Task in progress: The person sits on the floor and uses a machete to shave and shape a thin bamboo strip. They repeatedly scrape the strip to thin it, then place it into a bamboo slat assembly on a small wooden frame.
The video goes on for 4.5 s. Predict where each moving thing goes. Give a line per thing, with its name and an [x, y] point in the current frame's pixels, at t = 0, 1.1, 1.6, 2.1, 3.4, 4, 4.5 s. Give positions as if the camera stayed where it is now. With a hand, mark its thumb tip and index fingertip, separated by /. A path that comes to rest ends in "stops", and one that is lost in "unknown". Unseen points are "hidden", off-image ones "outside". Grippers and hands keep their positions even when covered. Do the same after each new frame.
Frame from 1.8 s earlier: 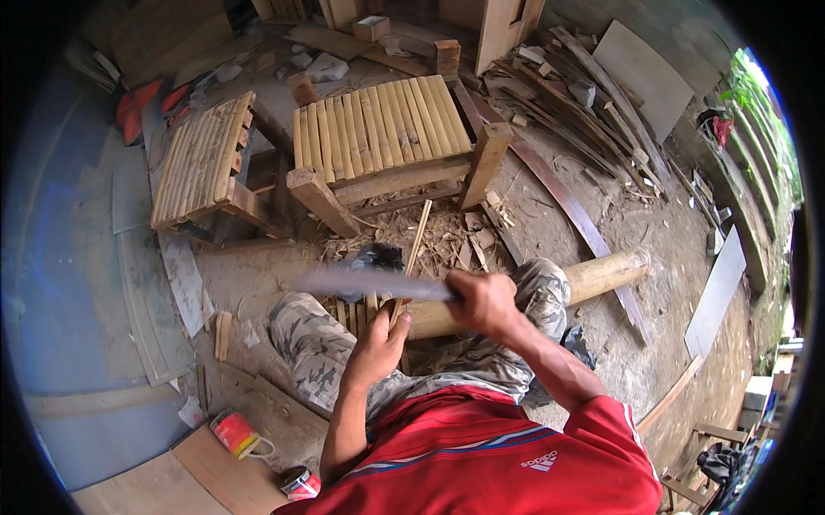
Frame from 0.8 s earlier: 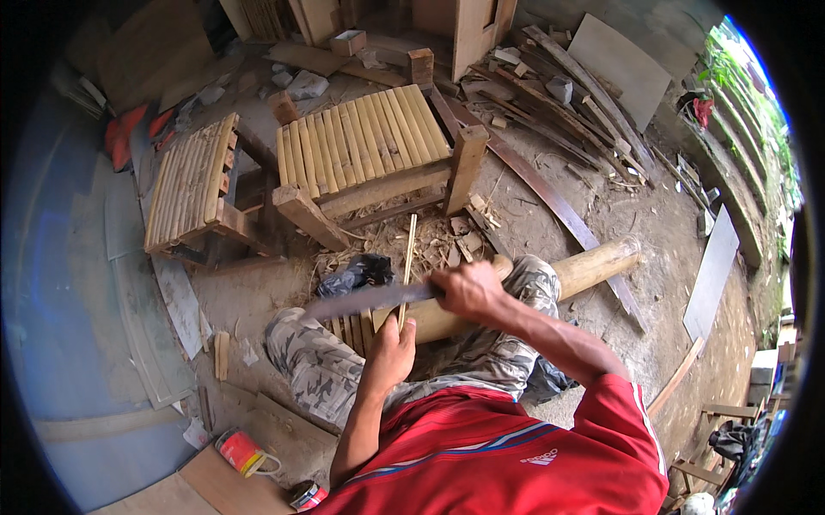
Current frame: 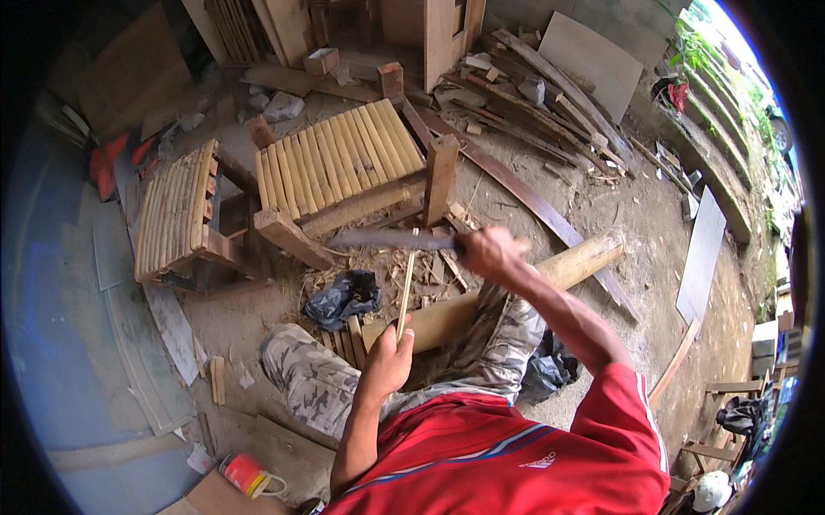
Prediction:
machete: [425, 242] [431, 212] [424, 239] [391, 312] [515, 116] [449, 98] [429, 105]
thin bamboo strip: [406, 290] [390, 295] [390, 271] [391, 271] [489, 129] [436, 114] [418, 127]
left hand: [406, 329]/[404, 317] [379, 306]/[409, 315] [374, 315]/[399, 307] [378, 312]/[392, 300] [389, 176]/[387, 173] [402, 164]/[382, 143] [402, 160]/[381, 139]
right hand: [454, 248]/[455, 248] [404, 260]/[404, 259] [417, 269]/[425, 276] [424, 302]/[428, 297] [488, 126]/[488, 127] [433, 107]/[436, 109] [418, 124]/[421, 124]

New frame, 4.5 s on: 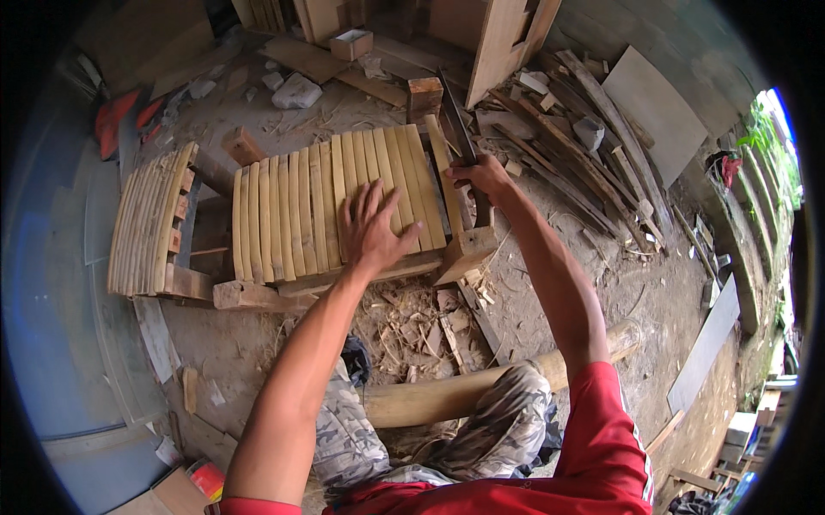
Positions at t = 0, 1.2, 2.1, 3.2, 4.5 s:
machete: [467, 148] [453, 170] [478, 177] [492, 256] [489, 256]
thin bamboo strip: [446, 175] [432, 191] stops
left hand: [416, 223]/[394, 187] [404, 207]/[384, 177] [390, 182]/[363, 176] [375, 176]/[386, 181] [385, 181]/[386, 186]
right hand: [446, 174]/[452, 170] [432, 184]/[444, 196] [468, 180]/[470, 197] [475, 266]/[472, 272] [473, 267]/[469, 274]

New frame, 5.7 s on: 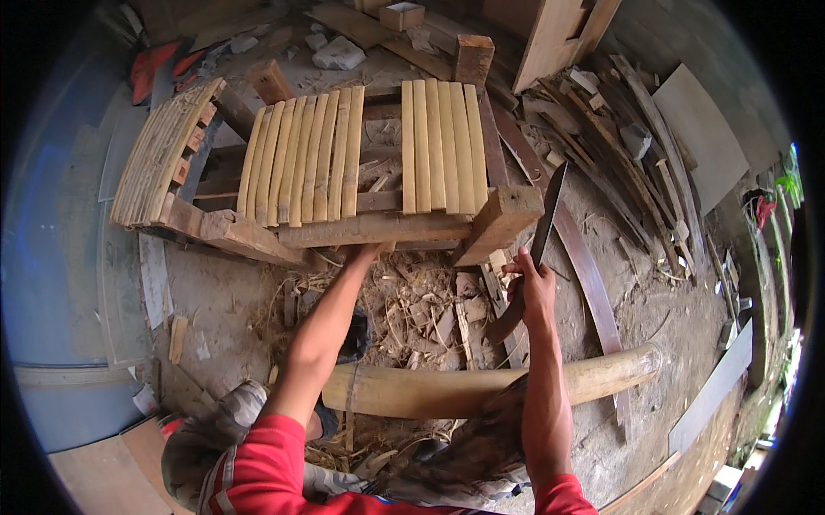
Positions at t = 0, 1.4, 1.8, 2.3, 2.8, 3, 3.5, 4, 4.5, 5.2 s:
machete: [536, 251] [537, 254] [480, 251] [458, 219] [472, 236] [477, 238] [477, 239] [471, 234] [469, 234] [464, 241]
narrow bamboo slat: hidden [411, 320] [407, 261] [380, 207] [396, 331] [387, 307] [373, 151] [375, 148] [374, 167] [374, 167]
bamboo slat: hidden [424, 309] [421, 297] [396, 255] [416, 277] [419, 278] [427, 276] [424, 276] [423, 274] [390, 162]
bamboo slat: hidden [417, 320] [435, 284] [412, 253] [432, 270] [436, 271] [445, 263] [442, 260] [441, 261] [443, 275]
left hand: [389, 233]/[382, 218] [430, 375]/[414, 359] [447, 319]/[434, 303] [381, 248]/[384, 263] [390, 348]/[384, 343] [381, 333]/[377, 330] [377, 167]/[364, 171] [383, 145]/[371, 130] [427, 223]/[428, 219] [397, 106]/[378, 97]
right hand: [523, 248]/[517, 260] [504, 272]/[507, 279] [433, 290]/[453, 286] [403, 261]/[432, 253] [423, 286]/[447, 279] [426, 286]/[452, 278] [435, 286]/[456, 279] [430, 287]/[453, 280] [429, 283]/[453, 276] [438, 302]/[452, 289]

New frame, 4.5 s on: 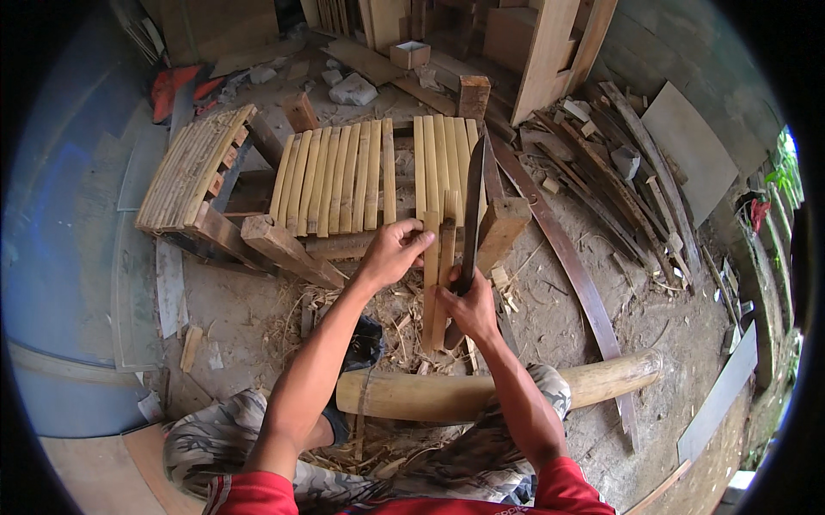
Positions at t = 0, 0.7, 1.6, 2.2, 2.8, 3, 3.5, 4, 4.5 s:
machete: [469, 245] [465, 253] [461, 238] [427, 151] [423, 135] [434, 138] [452, 245] [443, 302] [456, 287]
bamboo slat: [431, 281] [400, 187] [397, 184] [407, 193] stops
bamboo slat: [446, 268] [449, 275] [428, 268] [380, 171] [376, 167] [382, 169] [398, 179] [426, 167] [426, 167]
left hand: [433, 235]/[434, 233] [405, 138]/[388, 130] [408, 145]/[400, 124] [406, 148]/[400, 126] [406, 146]/[402, 126] [417, 147]/[409, 125] [419, 159]/[421, 137] [428, 123]/[419, 103] [428, 144]/[415, 123]
right hand: [436, 289]/[456, 282] [443, 306]/[456, 296] [434, 288]/[448, 279] [410, 172]/[423, 176] [414, 160]/[420, 164] [418, 165]/[428, 172] [427, 290]/[444, 291] [431, 340]/[443, 342] [439, 327]/[454, 329]

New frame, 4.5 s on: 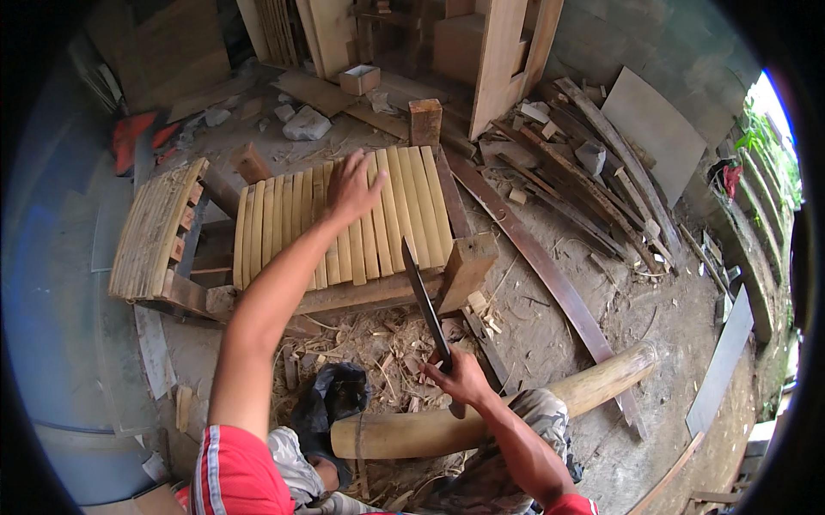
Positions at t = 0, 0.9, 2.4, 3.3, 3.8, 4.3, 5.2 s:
machete: [433, 324] [433, 328] [505, 305] [510, 302] [503, 303] [510, 289] [478, 206]
left hand: [385, 178]/[370, 155] [391, 284]/[376, 222] [435, 274]/[434, 248] [405, 158]/[388, 139] [406, 157]/[389, 140] [404, 166]/[390, 143] [387, 276]/[378, 231]
right hand: [421, 368]/[437, 366] [421, 369]/[437, 363] [481, 331]/[479, 347] [485, 325]/[484, 340] [477, 327]/[481, 340] [489, 307]/[487, 317] [469, 233]/[465, 226]

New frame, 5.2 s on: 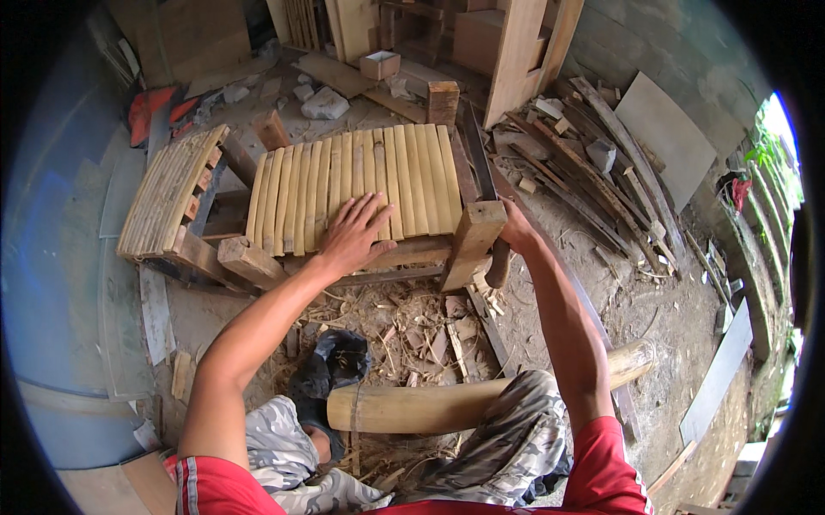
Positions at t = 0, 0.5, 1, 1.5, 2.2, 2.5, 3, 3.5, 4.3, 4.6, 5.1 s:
machete: [486, 187] [484, 185] [484, 189] [489, 193] [490, 198] [491, 200] [486, 171] [468, 173] [525, 245] [503, 256] [496, 259]
left hand: [395, 246]/[389, 204] [394, 246]/[388, 204] [392, 248]/[385, 204] [417, 250]/[417, 208] [425, 142]/[403, 121] [415, 136]/[397, 122] [432, 179]/[405, 148] [434, 178]/[416, 150] [462, 200]/[463, 189] [438, 226]/[447, 219] [453, 215]/[457, 186]
right hand: [476, 211]/[472, 205] [477, 217]/[473, 207] [478, 224]/[476, 214] [480, 227]/[475, 220] [473, 226]/[474, 221] [474, 225]/[477, 224] [471, 199]/[475, 196] [459, 193]/[458, 183] [512, 254]/[511, 246] [493, 269]/[489, 263] [488, 271]/[484, 265]

